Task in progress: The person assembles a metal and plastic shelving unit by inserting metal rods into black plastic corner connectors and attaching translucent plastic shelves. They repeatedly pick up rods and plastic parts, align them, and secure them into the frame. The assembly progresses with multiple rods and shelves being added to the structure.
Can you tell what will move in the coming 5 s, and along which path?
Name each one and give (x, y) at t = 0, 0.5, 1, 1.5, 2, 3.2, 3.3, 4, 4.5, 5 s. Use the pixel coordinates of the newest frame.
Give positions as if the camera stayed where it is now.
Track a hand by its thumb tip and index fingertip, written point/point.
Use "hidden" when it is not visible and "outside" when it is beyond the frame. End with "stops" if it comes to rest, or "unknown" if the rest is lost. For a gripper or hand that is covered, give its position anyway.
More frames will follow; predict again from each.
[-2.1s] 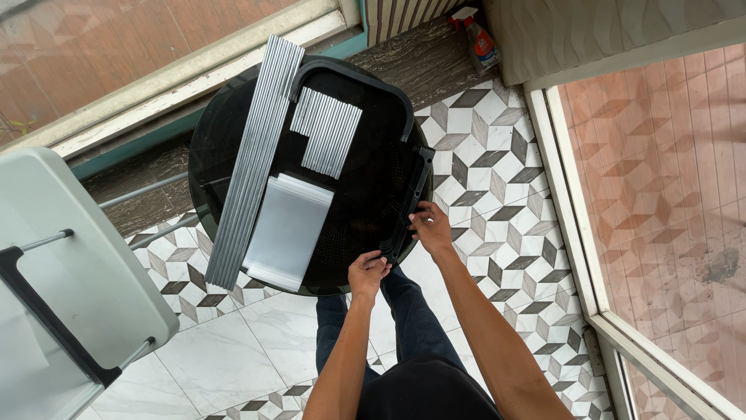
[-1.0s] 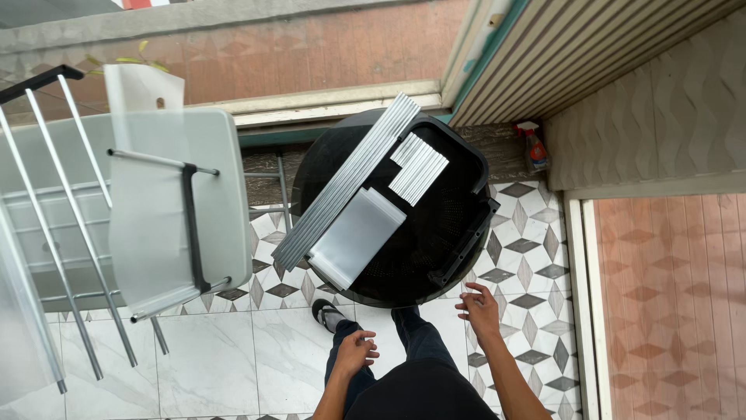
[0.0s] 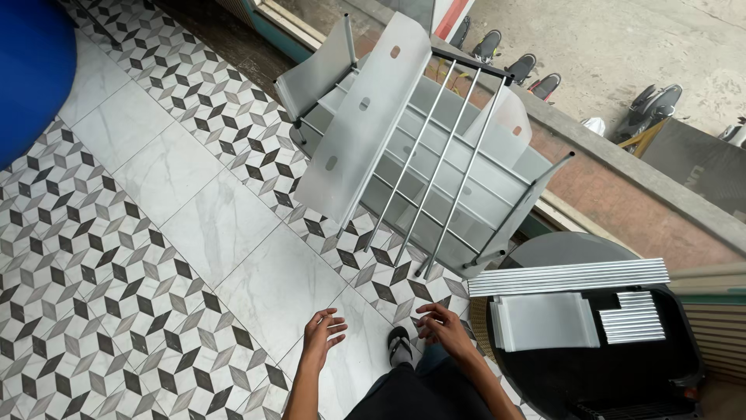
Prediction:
long translucent plastic shelf panel: (364, 119) (357, 129) (360, 119) (377, 148) (372, 154) (321, 241) (316, 250) (210, 370) outside outside
black connector bar with attached metal rods: (422, 163) (412, 160) (414, 151) (397, 157) (390, 152) (378, 132) (378, 132) (374, 150) (378, 145) (378, 145)
left hand: (329, 316)/(336, 311) (325, 241)/(333, 244) (343, 221)/(348, 224) (333, 226)/(334, 227) (330, 237)/(329, 239) (284, 348)/(285, 350) (278, 357)/(281, 358) outside outside outside
right hand: (426, 319)/(418, 314) (389, 263)/(385, 255) (364, 242)/(362, 241) (355, 245)/(352, 247) (356, 245)/(355, 245) (351, 232)/(349, 231) (349, 233)/(351, 231) (354, 224)/(352, 222) (306, 342)/(307, 316) (354, 409)/(365, 397)

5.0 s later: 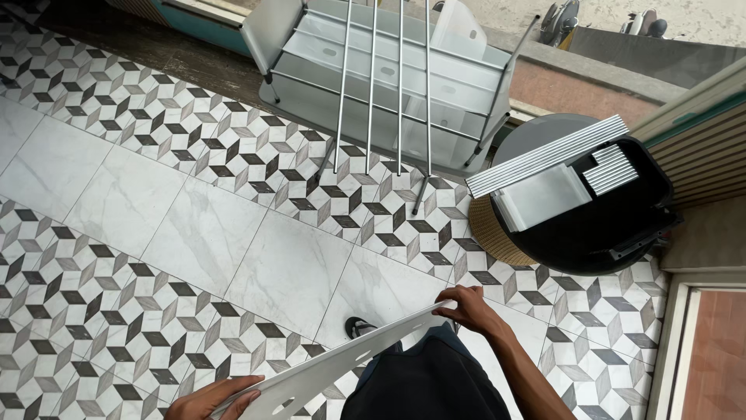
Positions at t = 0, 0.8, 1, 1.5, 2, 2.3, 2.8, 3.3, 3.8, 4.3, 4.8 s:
long translucent plastic shelf panel: (338, 364) (519, 336) (501, 319) (426, 271) (414, 228) (423, 195) (439, 122) (447, 72) (447, 63) (455, 51) (454, 50)
left hand: (256, 392)/(258, 374) (352, 296)/(348, 292) (351, 310)/(347, 309) (324, 339)/(321, 341) (338, 312)/(333, 313) (350, 282)/(346, 285) (377, 213)/(373, 218) (397, 170)/(390, 171) (400, 164)/(394, 167) (403, 146)/(397, 150) (403, 148)/(397, 153)
right hand: (433, 315)/(438, 306) (651, 345)/(648, 339) (630, 308)/(624, 296) (500, 225)/(496, 217) (464, 180)/(461, 173) (464, 174)/(464, 163) (452, 172)/(458, 165) (448, 149)/(446, 144) (444, 153)/(445, 155) (441, 147)/(434, 154) (443, 146)/(438, 150)

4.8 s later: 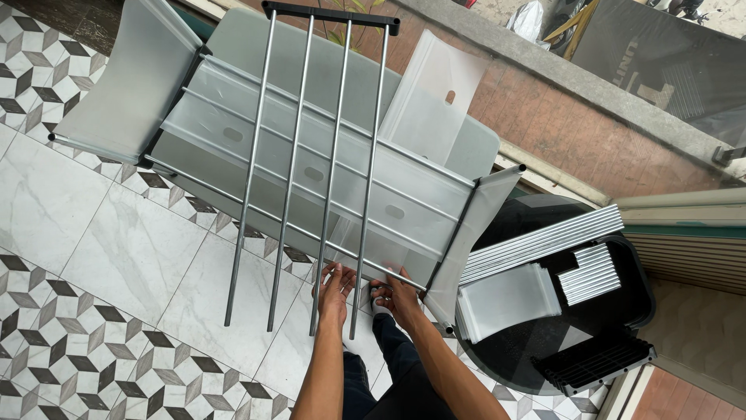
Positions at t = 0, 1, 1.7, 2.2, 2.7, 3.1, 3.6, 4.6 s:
long translucent plastic shelf panel: (402, 161) (399, 182) stops
black connector bar with attached metal rods: (312, 163) (341, 192) (304, 192) (302, 236) (261, 298) (228, 417) outside (267, 390)
long metal rod: (369, 177) (390, 213) (362, 218) (343, 294) (306, 360) outside outside outside
left hand: (340, 267)/(336, 266) (252, 274)/(254, 264) (232, 266)/(247, 277) (250, 301)/(269, 293) outside outside/(240, 385) outside/(295, 409) (290, 370)/(312, 349)
right hand: (391, 270)/(385, 268) (381, 290)/(375, 281) (345, 321)/(347, 303) (354, 285)/(341, 283) (349, 376)/(341, 383) outside outside (318, 415)/outside

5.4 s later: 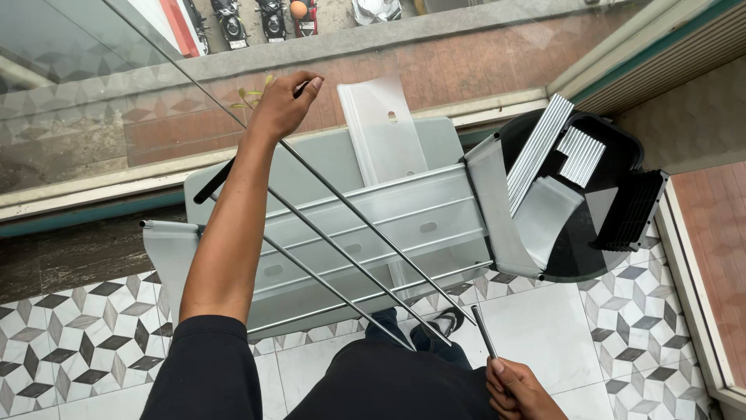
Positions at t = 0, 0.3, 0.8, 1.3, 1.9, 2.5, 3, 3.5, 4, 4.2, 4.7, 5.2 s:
long metal rod: (495, 362) (523, 376) (561, 397) outside outside (661, 161) (556, 151) (523, 160) (526, 166) stops
left hand: (321, 82)/(319, 78) (291, 106)/(287, 92) (292, 131)/(282, 103) (496, 308)/(507, 297) outside (609, 211)/(614, 197) (544, 173)/(545, 157) (519, 177)/(518, 163) (518, 178)/(519, 164) stops
right hand: (498, 360)/(502, 386) (513, 379)/(501, 375) (571, 368)/(555, 359) outside outside (688, 259)/(669, 254) (592, 233)/(590, 226) (581, 247)/(598, 214) (582, 246)/(599, 215) stops

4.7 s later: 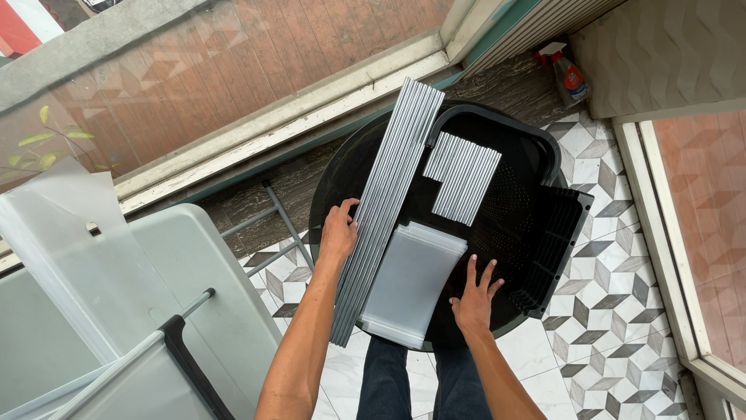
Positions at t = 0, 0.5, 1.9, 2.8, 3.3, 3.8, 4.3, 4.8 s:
long metal rod: (23, 411) (23, 411) (23, 411) (138, 393) outside outside outside outside
left hand: (354, 226)/(357, 201) (352, 229)/(354, 205) outside outside outside outside outside outside
right hand: (451, 302)/(475, 255) (454, 303)/(476, 256) outside/(356, 416) outside outside outside outside outside

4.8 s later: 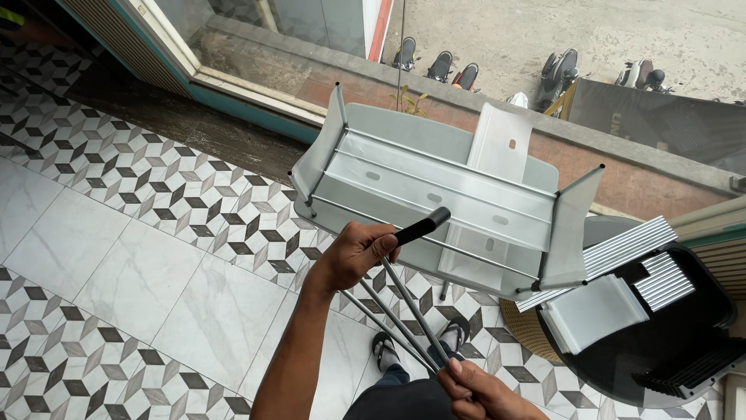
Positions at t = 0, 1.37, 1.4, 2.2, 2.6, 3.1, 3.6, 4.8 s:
black connector bar with attached metal rods: (382, 301) (400, 173) (399, 175) (383, 191) (392, 169) (388, 180) (382, 191) (382, 191)
long metal rod: (434, 341) (432, 313) (429, 315) (442, 300) (459, 307) (512, 402) outside (648, 286)
left hand: (393, 239)/(387, 261) (458, 47)/(437, 75) (456, 49)/(436, 75) (409, 89)/(415, 71) (417, 159)/(429, 147) (423, 229)/(427, 207) (535, 351)/(549, 343) (644, 308)/(654, 295)
right hand: (455, 356)/(468, 389) (440, 336)/(437, 362) (438, 334)/(433, 361) (439, 315)/(419, 329) (458, 318)/(439, 333) (515, 408)/outside outside (662, 367)/(648, 362)

